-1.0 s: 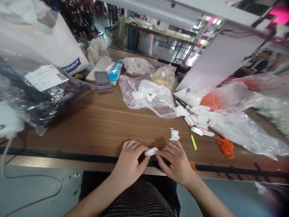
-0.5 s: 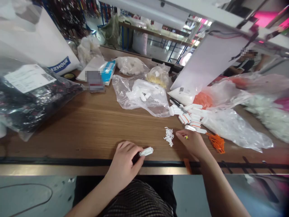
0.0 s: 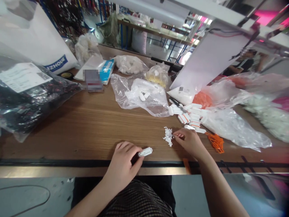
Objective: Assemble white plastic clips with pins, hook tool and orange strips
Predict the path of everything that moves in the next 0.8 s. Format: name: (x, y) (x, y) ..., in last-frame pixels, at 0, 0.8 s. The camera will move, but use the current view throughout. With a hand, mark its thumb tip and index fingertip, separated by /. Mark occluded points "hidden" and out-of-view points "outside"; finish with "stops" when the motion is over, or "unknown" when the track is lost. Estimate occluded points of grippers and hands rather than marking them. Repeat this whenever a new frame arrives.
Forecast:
right hand: (177, 136)/(174, 137) (171, 140)/(171, 143)

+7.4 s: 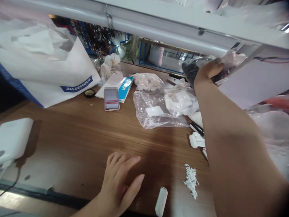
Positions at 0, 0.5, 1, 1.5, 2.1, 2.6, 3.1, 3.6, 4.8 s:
white plastic clip: (161, 201) (161, 201) (161, 201) (161, 201) (161, 201) (161, 203) (157, 197) (152, 194) (151, 193)
green-handled hook tool: hidden hidden (223, 199) (223, 199) (225, 194) (223, 190) (220, 203) (185, 184) (178, 200)
clear bag of white pieces: (165, 107) (165, 107) (165, 107) (158, 114) stops
left hand: (135, 172)/(140, 161) (139, 173)/(143, 164) (140, 171)/(142, 165) (141, 168)/(141, 162) (147, 178)/(148, 178) outside/(164, 194) (154, 201)/(159, 198) (152, 198)/(153, 195) (151, 200)/(149, 197)

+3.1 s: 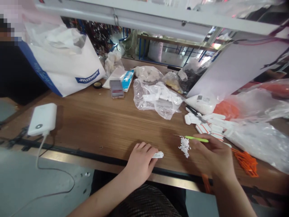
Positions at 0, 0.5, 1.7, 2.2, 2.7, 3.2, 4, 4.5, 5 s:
white plastic clip: (157, 155) (153, 153) stops
green-handled hook tool: (197, 139) (175, 133) (169, 143) (164, 149) (172, 146) (169, 146) (170, 146) (165, 152) (171, 147)
left hand: (155, 157)/(159, 154) (153, 154)/(154, 153) (153, 156)/(151, 153) stops
right hand: (193, 139)/(193, 137) (169, 135)/(167, 137) (162, 145)/(158, 150) (156, 149)/(154, 156) (163, 147)/(158, 153) (161, 148)/(157, 153) (163, 147)/(158, 153) (158, 152)/(155, 158) (163, 147)/(158, 154)

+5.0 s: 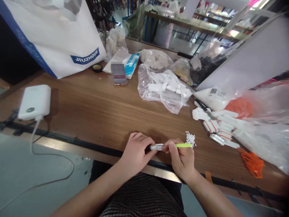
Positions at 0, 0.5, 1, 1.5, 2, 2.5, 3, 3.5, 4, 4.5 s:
green-handled hook tool: (182, 145) (182, 146) (182, 147) (186, 149) (183, 148) (183, 147) (185, 151) (182, 150) (184, 147) (177, 151)

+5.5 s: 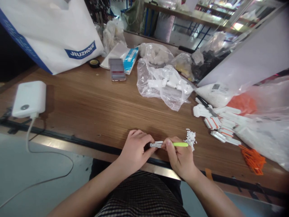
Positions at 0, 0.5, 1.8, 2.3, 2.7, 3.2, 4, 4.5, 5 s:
green-handled hook tool: (179, 144) (186, 144) (184, 145) (190, 146) (187, 144) (187, 144) (188, 145) (189, 146) (182, 143)
right hand: (167, 141)/(163, 148) (172, 140)/(166, 147) (171, 141)/(165, 148) (174, 141)/(167, 147) (173, 140)/(167, 147) (173, 140)/(167, 146) (174, 140)/(168, 147) (174, 141)/(167, 148) (170, 141)/(166, 148)

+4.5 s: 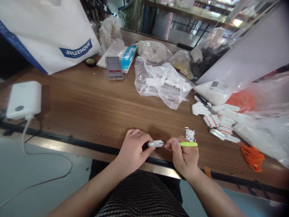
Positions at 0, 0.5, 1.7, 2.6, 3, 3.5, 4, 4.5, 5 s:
green-handled hook tool: (187, 144) (180, 142) (182, 143) (185, 143) (191, 144) (186, 142) (182, 143) (187, 141) (181, 141)

